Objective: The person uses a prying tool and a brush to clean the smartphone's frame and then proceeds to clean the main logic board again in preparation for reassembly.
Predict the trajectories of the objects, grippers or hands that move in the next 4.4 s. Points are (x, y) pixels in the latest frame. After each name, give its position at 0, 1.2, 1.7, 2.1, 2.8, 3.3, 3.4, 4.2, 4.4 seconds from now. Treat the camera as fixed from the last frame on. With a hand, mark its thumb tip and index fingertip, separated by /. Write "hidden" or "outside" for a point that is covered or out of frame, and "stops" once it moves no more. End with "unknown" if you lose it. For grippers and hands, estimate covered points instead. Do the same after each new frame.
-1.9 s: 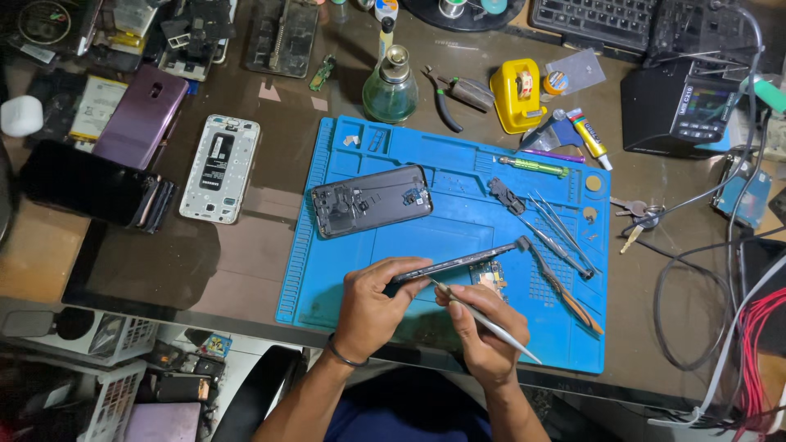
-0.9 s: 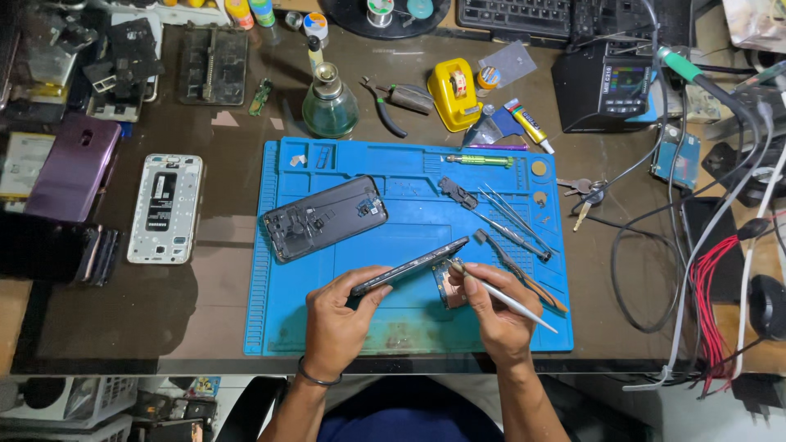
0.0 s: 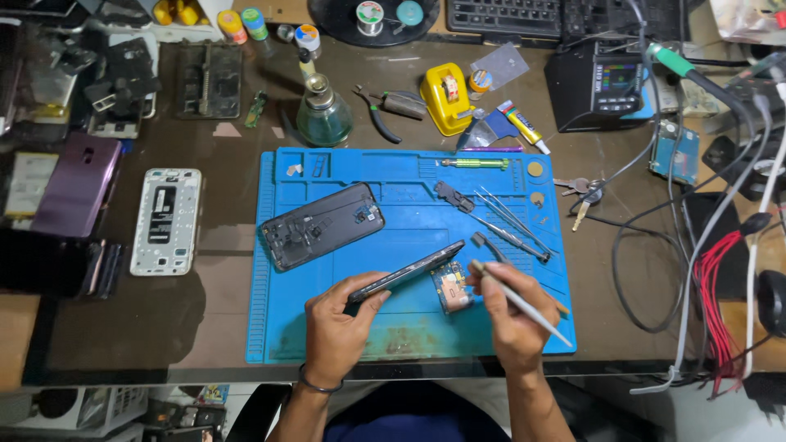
black smartphone frame: (405, 273) (405, 271) (405, 272) (406, 271) (402, 271) (411, 272) (416, 264) (435, 257) (434, 260)
silver scalpel-style prying tool: (519, 301) (429, 330) (447, 319) (468, 307) (520, 282) (517, 290) (513, 287) (523, 335) (521, 329)
left hand: (386, 293)/(384, 275) (381, 294)/(384, 278) (385, 293)/(384, 276) (385, 293)/(382, 276) (383, 293)/(378, 274) (391, 290)/(393, 274) (394, 284)/(395, 264) (429, 273)/(430, 252) (427, 276)/(428, 256)
right hand: (485, 283)/(488, 265) (397, 322)/(388, 307) (417, 313)/(408, 298) (439, 301)/(431, 286) (495, 272)/(489, 256) (496, 269)/(481, 239) (492, 270)/(477, 240) (499, 330)/(493, 301) (493, 321)/(489, 291)

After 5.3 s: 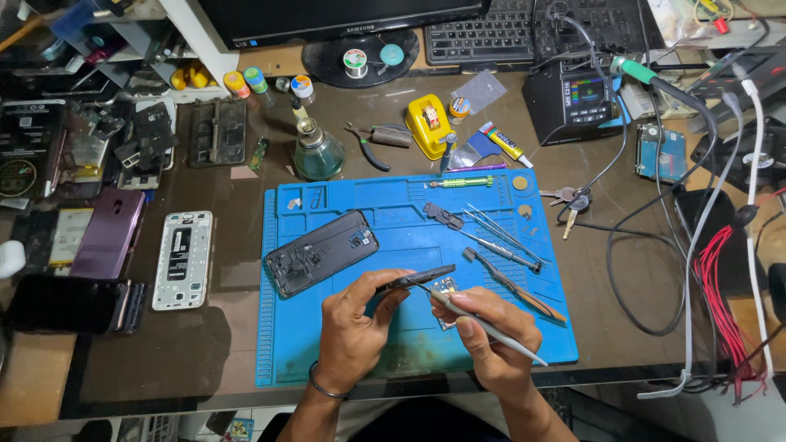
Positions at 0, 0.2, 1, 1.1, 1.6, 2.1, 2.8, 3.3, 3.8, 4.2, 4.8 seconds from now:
black smartphone frame: (414, 279) (403, 278) (354, 285) (355, 284) (377, 298) (374, 302) stops
silver scalpel-style prying tool: (485, 327) (491, 317) (471, 323) (466, 326) (446, 347) (396, 370) (399, 357) (399, 359) (404, 358) (400, 358) (412, 351)
left hand: (408, 293)/(407, 274) (399, 294)/(396, 275) (361, 302)/(349, 270) (361, 303)/(356, 270) (365, 310)/(350, 311) (356, 321)/(355, 307) (353, 322)/(353, 310) (354, 321)/(353, 311) stops
right hand: (462, 322)/(453, 298) (472, 314)/(464, 289) (447, 318)/(441, 298) (442, 320)/(436, 302) (430, 349)/(419, 327) (380, 374)/(367, 353) (387, 362)/(375, 342) (387, 361)/(375, 342) (390, 361)/(378, 342) (386, 361)/(374, 342) (397, 350)/(386, 333)

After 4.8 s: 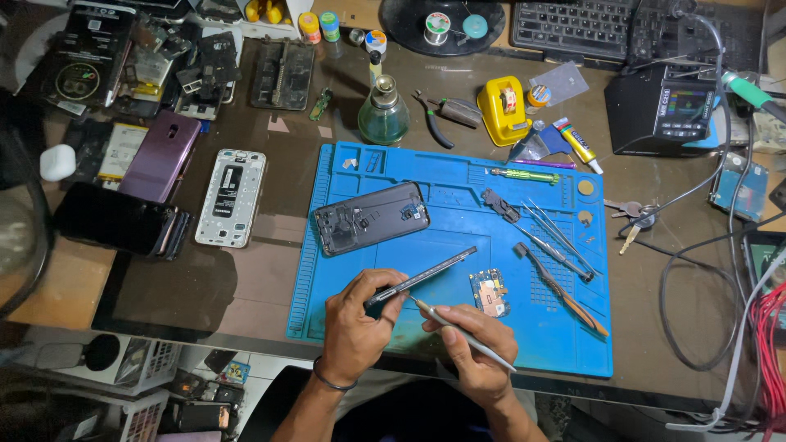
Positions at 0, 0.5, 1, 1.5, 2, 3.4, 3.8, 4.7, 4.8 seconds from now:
silver scalpel-style prying tool: (462, 334) (456, 342) (451, 341) (455, 340) (465, 332) (474, 336) (480, 329) (483, 336) (486, 336)
right hand: (447, 330)/(436, 311) (438, 337)/(430, 318) (432, 339)/(424, 318) (437, 335)/(428, 316) (450, 327)/(443, 306) (456, 328)/(448, 309) (464, 325)/(459, 304) (465, 331)/(461, 310) (469, 328)/(464, 308)

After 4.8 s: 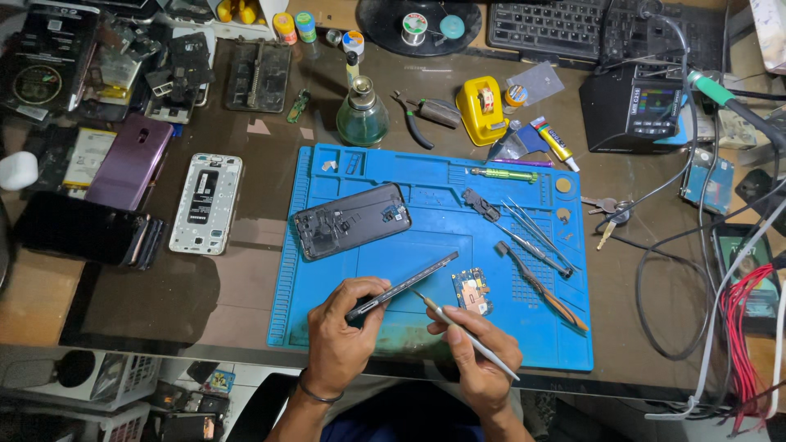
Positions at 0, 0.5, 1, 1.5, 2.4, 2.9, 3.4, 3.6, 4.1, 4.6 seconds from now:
silver scalpel-style prying tool: (468, 336) (469, 338) (467, 339) (476, 332) (482, 326) (483, 327) (485, 327) (486, 327) (481, 331) (486, 325)
right hand: (451, 330)/(446, 309) (451, 331)/(445, 311) (450, 333)/(446, 313) (461, 326)/(455, 307) (465, 318)/(460, 299) (467, 320)/(464, 301) (469, 320)/(466, 300) (470, 320)/(468, 300) (467, 323)/(463, 304) (473, 319)/(469, 299)

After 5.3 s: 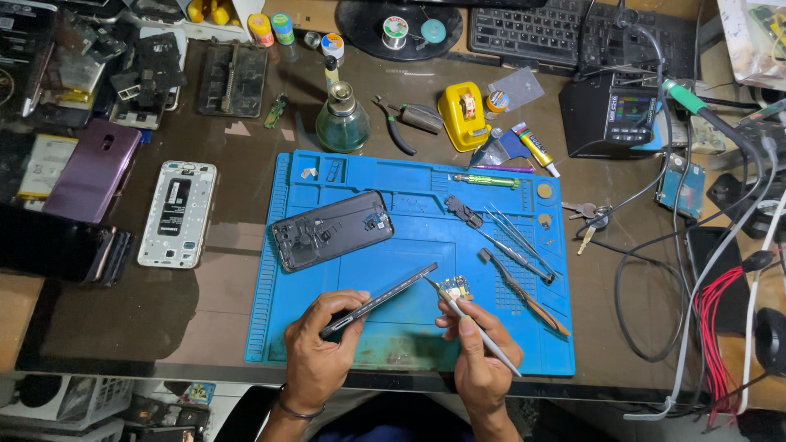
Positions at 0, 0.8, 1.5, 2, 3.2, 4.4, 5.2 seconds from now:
silver scalpel-style prying tool: (476, 329) (481, 326) (480, 326) (428, 364) (524, 251) (534, 270) (534, 270)
brown and black toothbrush: (524, 295) (524, 295) (524, 295) (524, 295) (517, 288) (471, 296) (487, 265)
right hand: (465, 324)/(461, 302) (471, 321)/(466, 297) (470, 321)/(466, 299) (413, 360)/(405, 339) (506, 294)/(529, 275) (475, 298)/(469, 290) (472, 276)/(483, 245)

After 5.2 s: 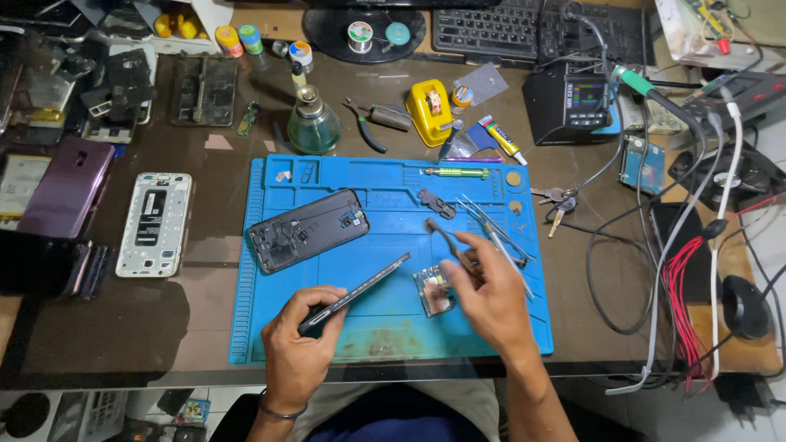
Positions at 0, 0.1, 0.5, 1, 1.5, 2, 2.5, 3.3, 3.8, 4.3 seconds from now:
black smartphone frame: (355, 292) (355, 293) (361, 288) (374, 275) (359, 289) (339, 297) (345, 297) (370, 280) (364, 283) (367, 288)
brown and black toothbrush: (459, 254) (437, 263) (424, 267) (447, 263) (422, 285) (426, 280) (431, 312) (358, 303) (481, 265) (461, 280)
left hand: (345, 308)/(337, 301) (345, 308)/(336, 304) (343, 310)/(352, 284) (368, 294)/(362, 272) (361, 304)/(357, 282) (341, 311)/(332, 289) (344, 307)/(333, 278) (332, 305)/(333, 287) (341, 303)/(334, 290) (341, 309)/(345, 294)
right hand: (445, 264)/(454, 234) (409, 281)/(416, 233) (397, 278)/(400, 258) (442, 272)/(436, 249) (422, 292)/(414, 270) (423, 287)/(415, 267) (397, 320)/(395, 313) (380, 299)/(343, 294) (483, 267)/(474, 252) (460, 286)/(448, 266)

